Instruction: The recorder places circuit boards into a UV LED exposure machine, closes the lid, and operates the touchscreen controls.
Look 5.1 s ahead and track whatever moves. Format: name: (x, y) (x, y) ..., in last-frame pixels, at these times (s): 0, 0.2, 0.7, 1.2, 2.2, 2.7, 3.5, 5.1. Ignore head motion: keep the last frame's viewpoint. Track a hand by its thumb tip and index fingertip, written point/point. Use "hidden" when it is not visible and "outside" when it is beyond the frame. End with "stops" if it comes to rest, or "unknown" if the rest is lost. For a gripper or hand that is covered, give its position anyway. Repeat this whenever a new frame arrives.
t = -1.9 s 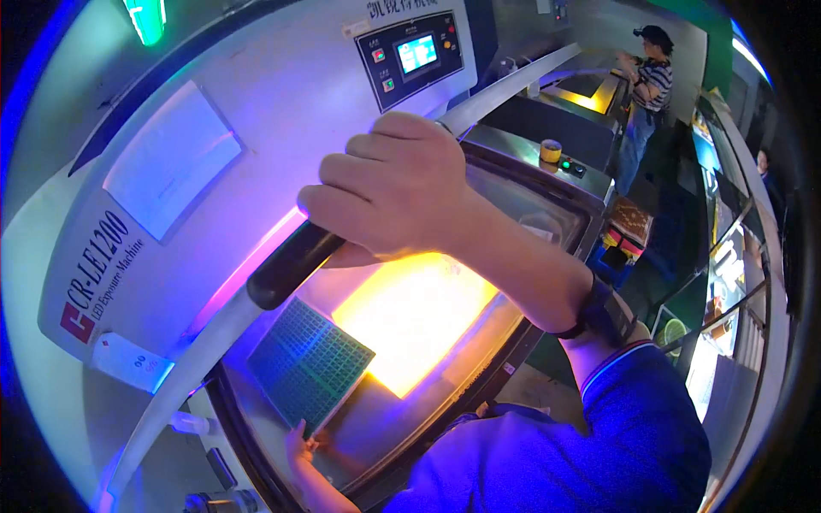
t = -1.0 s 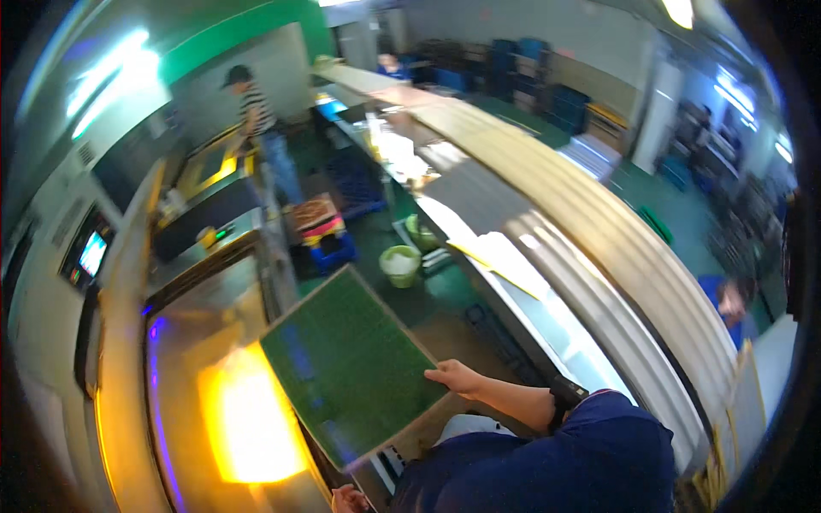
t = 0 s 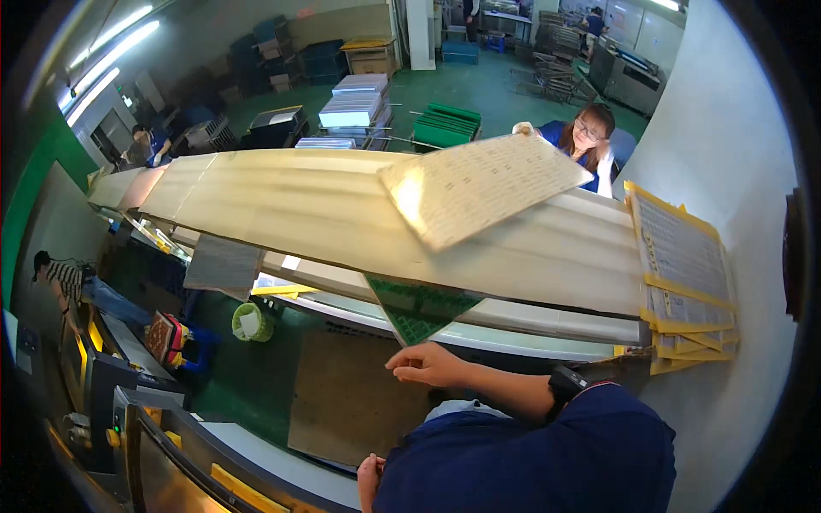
beige circuit board: (477, 187) (477, 187) (380, 319) (293, 384) outside outside stops
left hand: (371, 455)/(382, 462) (358, 455)/(370, 463) (349, 432)/(363, 429) (331, 436)/(327, 426) outside outside outside outside
right hand: (397, 375)/(393, 375) (385, 325)/(368, 300) (428, 363)/(400, 366) (425, 360)/(400, 353) outside unknown

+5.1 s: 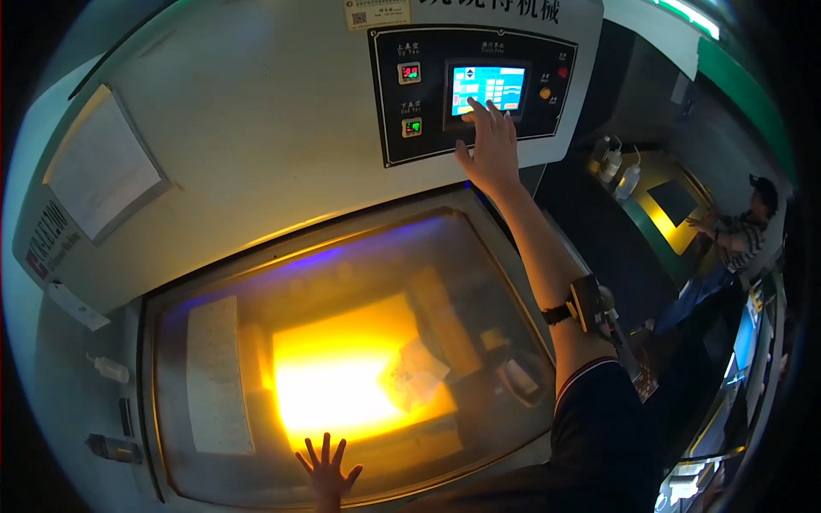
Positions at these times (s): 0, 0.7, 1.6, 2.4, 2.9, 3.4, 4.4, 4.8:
yellow squeegee: hidden hidden hidden hidden hidden outside (207, 300) (199, 342)
left hand: (363, 468)/(343, 442) (363, 462)/(343, 436) (367, 461)/(348, 438) (355, 470)/(343, 444) outside/(271, 506) outside (194, 306)/(195, 297) (194, 348)/(201, 331)
right hand: (466, 143)/(471, 110) (469, 202)/(469, 162) (481, 139)/(481, 104) (452, 462)/(457, 453) (440, 485)/(445, 479) outside (267, 288)/(250, 278) (274, 329)/(251, 317)

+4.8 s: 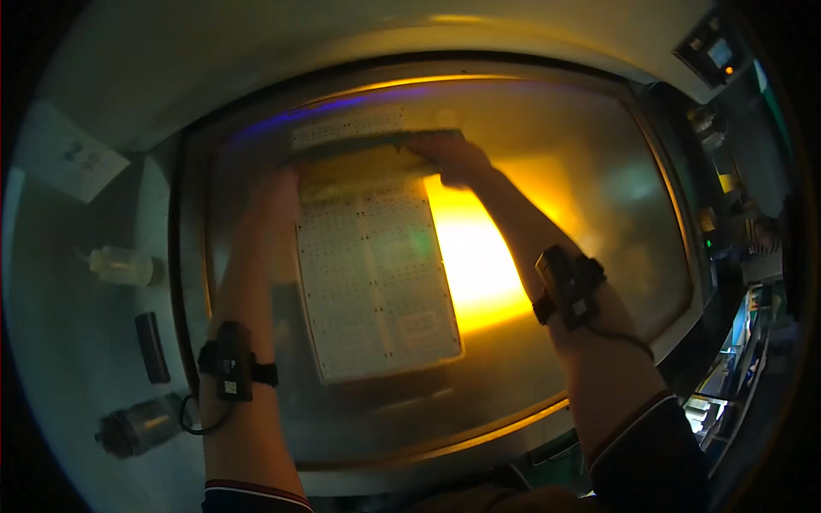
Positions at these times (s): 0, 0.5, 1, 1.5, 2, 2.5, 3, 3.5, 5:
yellow squeegee: (372, 164) (420, 410) (475, 374) (441, 379) (482, 380) (380, 143) (393, 117) (445, 346) hidden
left hand: (298, 194)/(312, 164) (339, 438)/(346, 400) (395, 442)/(399, 400) (396, 448)/(403, 407) (386, 430)/(396, 391) (299, 176)/(308, 150) (321, 142)/(319, 133) (391, 386)/(385, 340) (383, 485)/(379, 478)
right hand: (451, 164)/(414, 143) (485, 414)/(464, 394) (676, 287)/(685, 274) (694, 262)/(711, 256) (570, 359)/(560, 324) (452, 155)/(434, 129) (460, 130)/(439, 105) (543, 336)/(520, 312) (525, 393)/(540, 376)

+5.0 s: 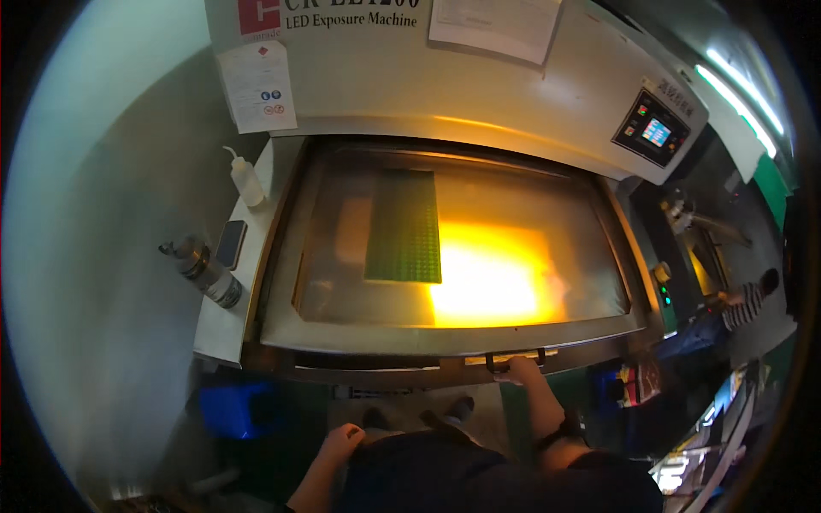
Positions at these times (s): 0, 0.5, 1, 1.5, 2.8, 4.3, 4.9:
green circuit board: (404, 227) (398, 266) (391, 306) (384, 290) outside hidden hidden
green circuit board: hidden hidden hidden hidden hidden (467, 303) (405, 276)
framed transparent lid with black handle: (462, 250) (488, 242) (540, 202) (535, 190) (490, 189) stops
left hand: (362, 433)/(357, 432) (373, 340)/(367, 331) (385, 314)/(348, 300) (349, 314)/(324, 306) (437, 477)/(453, 465) (440, 354)/(434, 347) (409, 328)/(407, 305)
right hand: (495, 378)/(508, 370) (583, 332)/(595, 321) (618, 263)/(630, 245) (628, 234)/(639, 209) outside (462, 493)/(470, 486) (554, 365)/(566, 341)

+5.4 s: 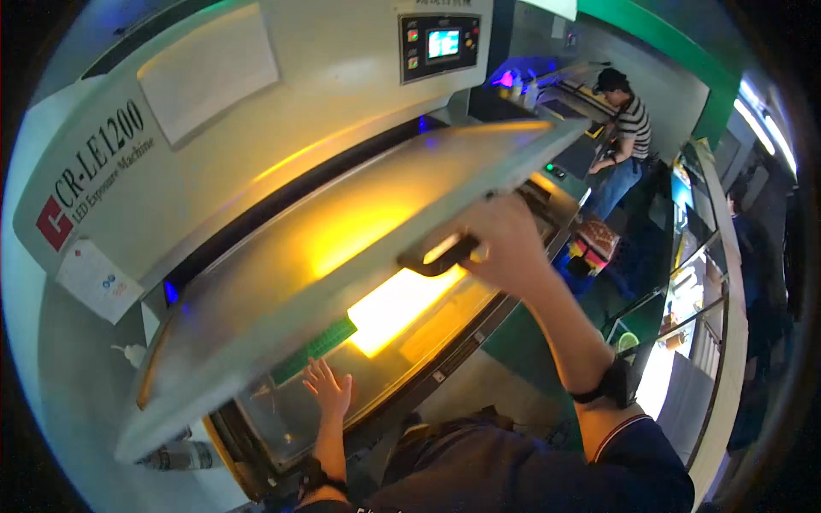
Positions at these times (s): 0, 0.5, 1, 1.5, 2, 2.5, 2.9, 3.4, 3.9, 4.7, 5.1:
framed transparent lid with black handle: (353, 250) (381, 289) (375, 282) (379, 281) (387, 288) stops
yellow squeegee: hidden hidden hidden hidden hidden hidden hidden (502, 386) (398, 384) (257, 267) (313, 333)
left hand: (349, 377)/(321, 360) (396, 375)/(394, 362) (342, 375)/(313, 363) (340, 376)/(311, 363) (427, 367)/(404, 352) (430, 370)/(407, 356) (426, 372)/(406, 356) (448, 383)/(421, 364) (371, 440)/(355, 419) (227, 302)/(230, 283) (272, 367)/(269, 345)
right hand: (462, 261)/(459, 231) (470, 391)/(474, 375) (475, 391)/(481, 384) (473, 389)/(475, 383) (485, 398)/(482, 395) (484, 333)/(480, 323) (488, 345)/(482, 336) (554, 361)/(539, 361) (434, 363)/(416, 362) (295, 253)/(272, 247) (349, 318)/(326, 312)

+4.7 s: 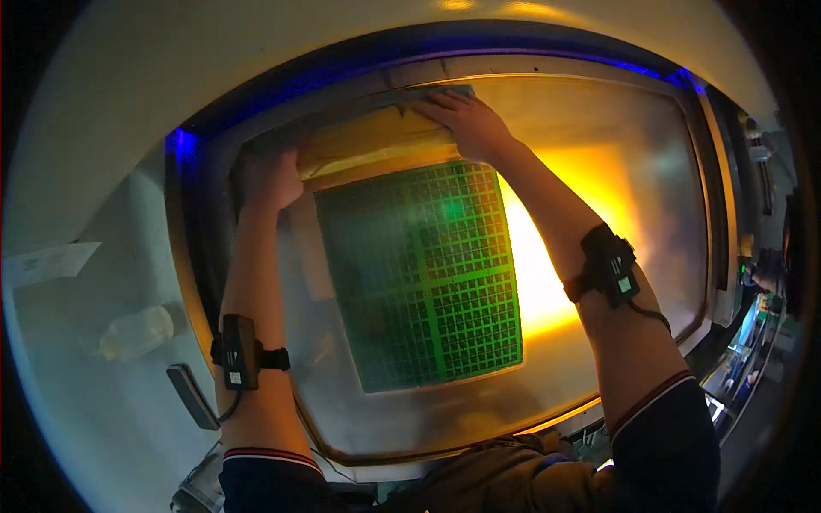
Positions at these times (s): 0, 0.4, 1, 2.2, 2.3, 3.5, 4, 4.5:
yellow squeegee: (372, 132) (442, 313) (493, 412) (469, 210) (488, 227) (597, 360) (587, 366) (606, 368)
left hand: (290, 179)/(303, 141) (356, 344)/(359, 304) (425, 444)/(433, 415) (398, 238)/(413, 205) (409, 261)/(423, 230) (558, 412)/(569, 381) (558, 423)/(571, 386) (561, 407)/(570, 378)
right hand: (457, 138)/(419, 108) (503, 309)/(478, 290) (536, 412)/(525, 400) (547, 207)/(526, 182) (553, 227)/(534, 203) (718, 280)/(738, 264) (723, 283)/(740, 271) (720, 270)/(722, 269)

